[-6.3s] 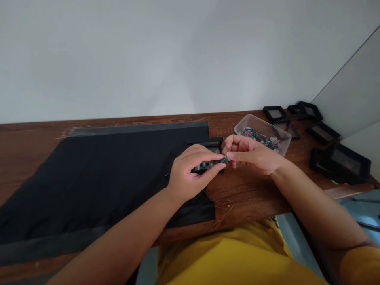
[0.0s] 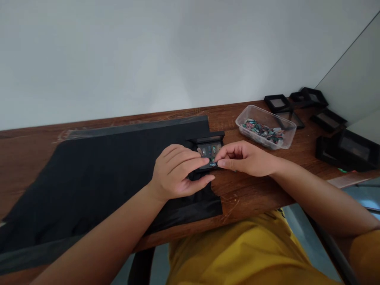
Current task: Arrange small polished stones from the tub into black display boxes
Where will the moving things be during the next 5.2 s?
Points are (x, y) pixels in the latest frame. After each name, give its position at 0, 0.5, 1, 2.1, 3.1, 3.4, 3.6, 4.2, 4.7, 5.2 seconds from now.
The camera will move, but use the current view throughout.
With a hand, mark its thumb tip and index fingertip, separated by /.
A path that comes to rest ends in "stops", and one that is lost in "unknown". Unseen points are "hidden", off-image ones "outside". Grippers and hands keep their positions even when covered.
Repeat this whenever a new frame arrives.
small dark teal polished stone: (213, 165) (213, 171) (214, 171) (217, 171) (217, 172) (215, 172) (214, 169) (212, 175) stops
left hand: (214, 173)/(209, 163) (213, 170)/(213, 166) (213, 171)/(212, 172) (214, 172)/(211, 172) (214, 174)/(211, 174) (215, 171)/(211, 171) (214, 168)/(211, 168) (216, 172)/(214, 174) stops
right hand: (213, 169)/(216, 168) (212, 174)/(216, 173) (212, 178)/(215, 174) (215, 179)/(214, 174) (214, 183)/(219, 176) (213, 184)/(219, 175) (210, 187)/(217, 173) (207, 186)/(216, 182) (208, 187)/(217, 183) (209, 186)/(222, 178)

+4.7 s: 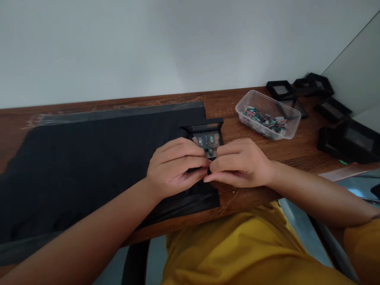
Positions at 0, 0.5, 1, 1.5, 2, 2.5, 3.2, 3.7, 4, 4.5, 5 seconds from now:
left hand: (213, 164)/(211, 168) (211, 164)/(213, 166) (214, 167)/(209, 165) (218, 176)/(210, 169) (217, 180)/(209, 173) (217, 177)/(211, 170) (218, 182)/(210, 175) stops
right hand: (204, 180)/(215, 176) (206, 180)/(220, 170) (209, 183)/(209, 174) (216, 177)/(210, 175) (219, 176)/(209, 177) (219, 173)/(208, 175) (215, 168)/(210, 174) (211, 169)/(209, 173) (209, 170)/(208, 172) (209, 170)/(207, 173) (212, 169)/(211, 174)

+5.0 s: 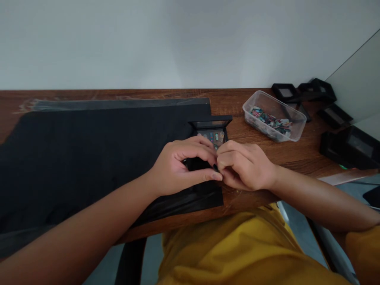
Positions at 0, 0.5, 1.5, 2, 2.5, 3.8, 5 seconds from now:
small dark teal polished stone: (216, 167) (214, 163) (211, 159) (214, 165) (214, 162) (217, 167) (214, 162)
left hand: (227, 179)/(217, 172) (226, 177)/(217, 169) (217, 168)/(212, 164) (220, 172)/(215, 168) (220, 169)/(214, 165) (222, 173)/(214, 168) (221, 168)/(210, 166)
right hand: (219, 167)/(218, 172) (219, 169)/(217, 171) (221, 162)/(212, 163) (220, 167)/(216, 169) (218, 170)/(217, 168) (219, 167)/(222, 169) (215, 166)/(214, 162)

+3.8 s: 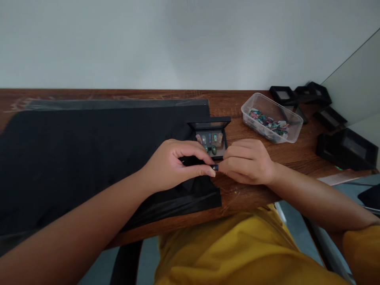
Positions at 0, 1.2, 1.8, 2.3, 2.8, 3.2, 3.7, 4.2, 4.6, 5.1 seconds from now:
small dark teal polished stone: (215, 168) (212, 163) (213, 160) (211, 161) (210, 161) (209, 165) (206, 170) (205, 168) (205, 169) (221, 142)
left hand: (220, 174)/(213, 169) (219, 168)/(208, 167) (215, 165)/(208, 167) (214, 163)/(207, 167) (212, 164)/(205, 169) (214, 168)/(203, 172) (209, 172)/(201, 177) (211, 170)/(200, 179) (210, 171)/(199, 179) (193, 146)/(183, 162)
right hand: (218, 168)/(220, 170) (213, 167)/(213, 163) (213, 168)/(213, 160) (210, 176)/(209, 159) (210, 177)/(206, 156) (209, 181)/(206, 161) (207, 182)/(204, 166) (207, 185)/(202, 167) (207, 185)/(202, 165) (220, 150)/(221, 137)

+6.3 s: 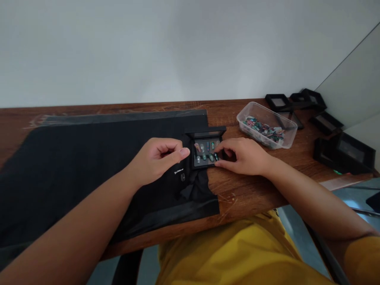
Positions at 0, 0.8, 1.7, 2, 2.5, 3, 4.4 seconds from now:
left hand: (188, 149)/(171, 163) (192, 152)/(170, 166) (194, 157)/(172, 166) (194, 157)/(171, 166) (195, 158)/(172, 168) (193, 156)/(171, 167) (188, 150)/(169, 168)
right hand: (216, 163)/(215, 153) (217, 163)/(214, 153) (216, 167)/(214, 165) (215, 167)/(213, 164) (220, 161)/(221, 163) (227, 168)/(230, 164) (228, 152)/(228, 155)

